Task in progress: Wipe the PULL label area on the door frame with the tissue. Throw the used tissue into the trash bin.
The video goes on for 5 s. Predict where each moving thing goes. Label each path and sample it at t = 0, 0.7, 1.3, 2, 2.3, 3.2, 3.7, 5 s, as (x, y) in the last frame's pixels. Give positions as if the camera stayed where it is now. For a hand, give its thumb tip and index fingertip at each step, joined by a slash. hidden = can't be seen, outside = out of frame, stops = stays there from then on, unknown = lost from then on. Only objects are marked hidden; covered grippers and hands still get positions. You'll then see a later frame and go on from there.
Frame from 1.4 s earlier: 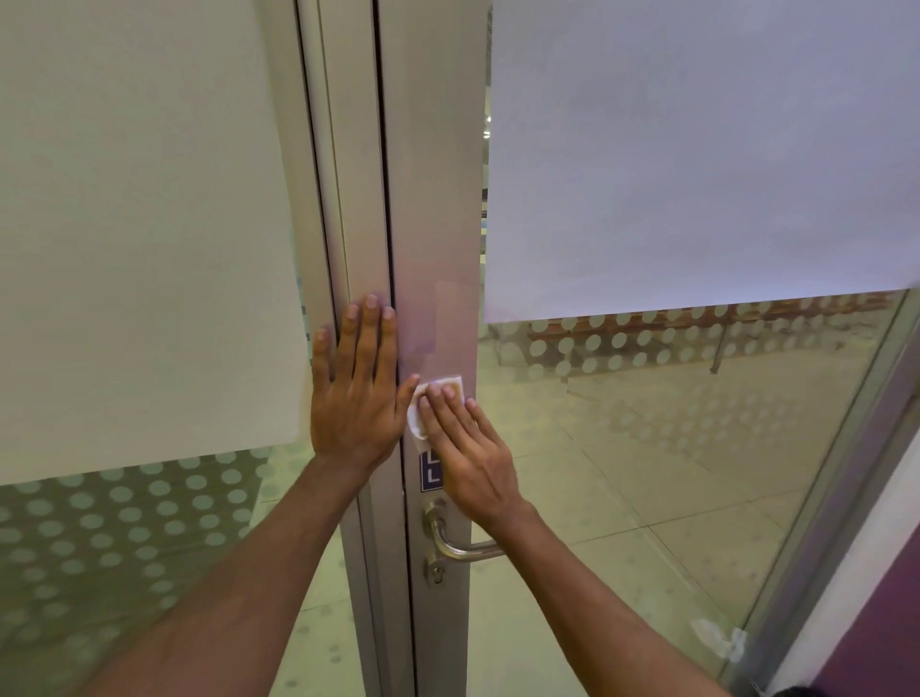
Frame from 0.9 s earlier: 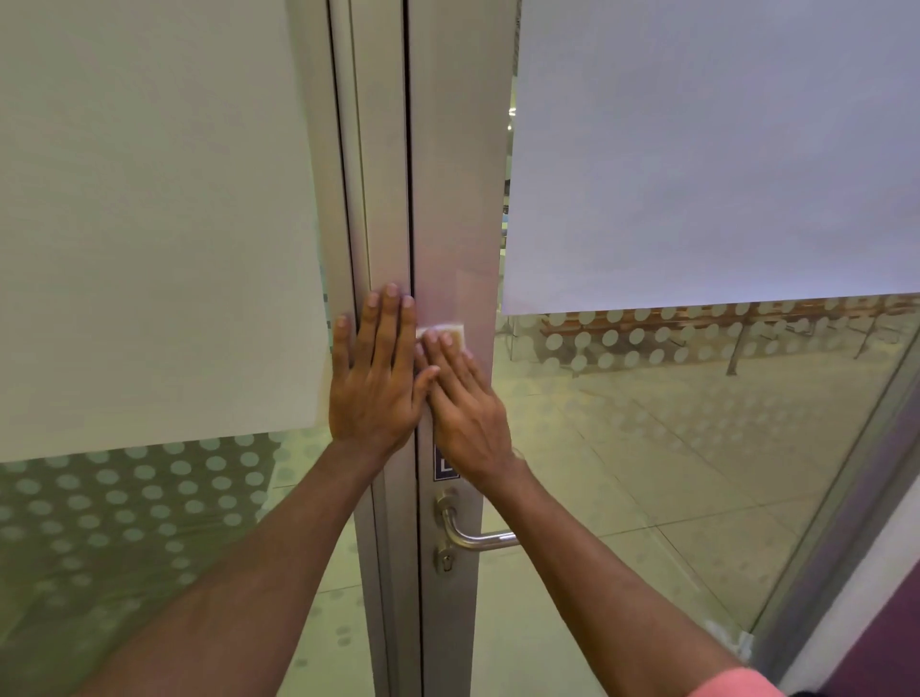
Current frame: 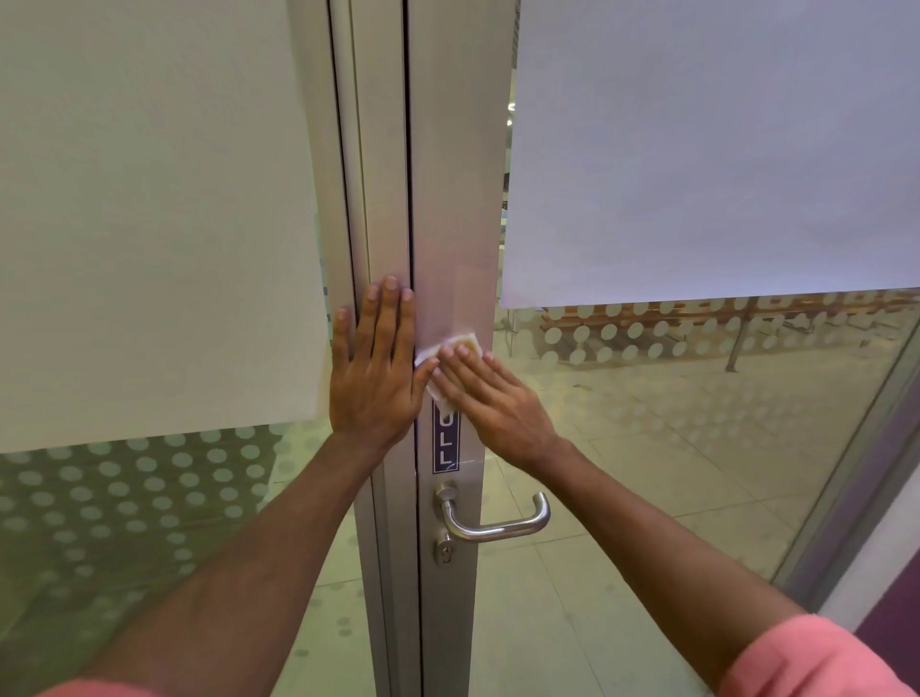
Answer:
white tissue: (450, 365) (453, 358) (455, 448) (481, 616) outside outside outside outside
left hand: (436, 349)/(400, 288) (435, 349)/(401, 288) (433, 351)/(400, 289) (456, 642)/(456, 617) outside outside outside (914, 635)/(896, 634)
right hand: (475, 396)/(439, 368) (475, 385)/(438, 364) (494, 465)/(446, 451) (519, 688)/(480, 620) outside outside outside outside

